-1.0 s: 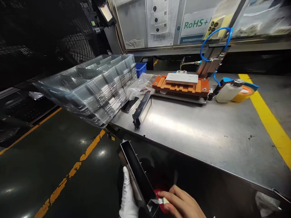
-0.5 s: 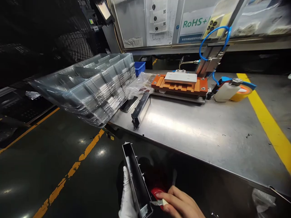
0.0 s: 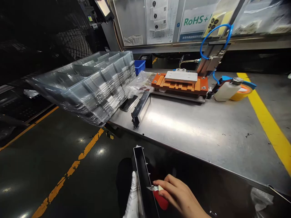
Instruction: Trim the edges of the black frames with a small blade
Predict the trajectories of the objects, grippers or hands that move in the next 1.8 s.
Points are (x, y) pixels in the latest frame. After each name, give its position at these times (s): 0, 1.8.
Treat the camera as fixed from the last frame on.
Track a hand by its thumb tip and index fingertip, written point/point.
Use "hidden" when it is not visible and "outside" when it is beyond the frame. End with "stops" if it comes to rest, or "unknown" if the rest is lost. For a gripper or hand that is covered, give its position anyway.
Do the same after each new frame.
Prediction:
black plastic frame: (145, 185) (140, 192)
small trimming knife: (157, 188) (151, 176)
left hand: (134, 174)/(142, 173) (131, 187)/(142, 187)
right hand: (161, 191)/(153, 185) (154, 178)/(149, 179)

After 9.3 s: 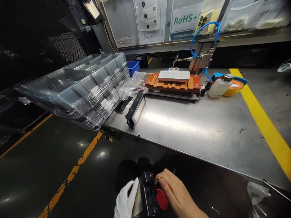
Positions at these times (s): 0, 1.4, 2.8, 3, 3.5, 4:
black plastic frame: (145, 197) (142, 196) (130, 191) (130, 191) (129, 193) (132, 194)
small trimming knife: (158, 179) (160, 195) (162, 208) (162, 186) (166, 184) (166, 186)
left hand: (129, 197)/(135, 180) (132, 198)/(132, 178) (128, 189)/(141, 172) (128, 194)/(142, 172) (125, 198)/(142, 175) (126, 208)/(146, 182)
right hand: (161, 181)/(157, 189) (160, 202)/(161, 208) (159, 189)/(149, 201) (165, 188)/(158, 182) (166, 186)/(159, 177) (165, 187)/(157, 179)

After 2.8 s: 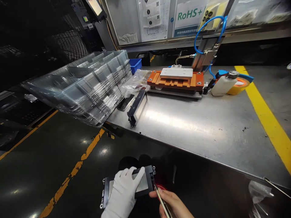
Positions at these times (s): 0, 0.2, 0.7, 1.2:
small trimming knife: (162, 202) (162, 181) (166, 180) (166, 181)
left hand: (129, 183)/(142, 167) (129, 187)/(142, 167) (125, 191)/(142, 169) (126, 200)/(146, 177)
right hand: (159, 184)/(149, 195) (164, 183)/(158, 178) (166, 181)/(159, 173) (165, 182)/(157, 174)

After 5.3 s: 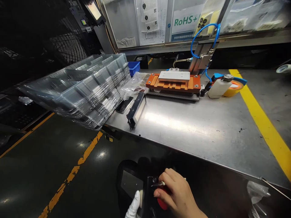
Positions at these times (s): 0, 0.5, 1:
small trimming knife: (161, 183) (161, 190) (157, 181)
right hand: (155, 193)/(163, 189) (157, 192)/(160, 195) (164, 188)/(158, 188)

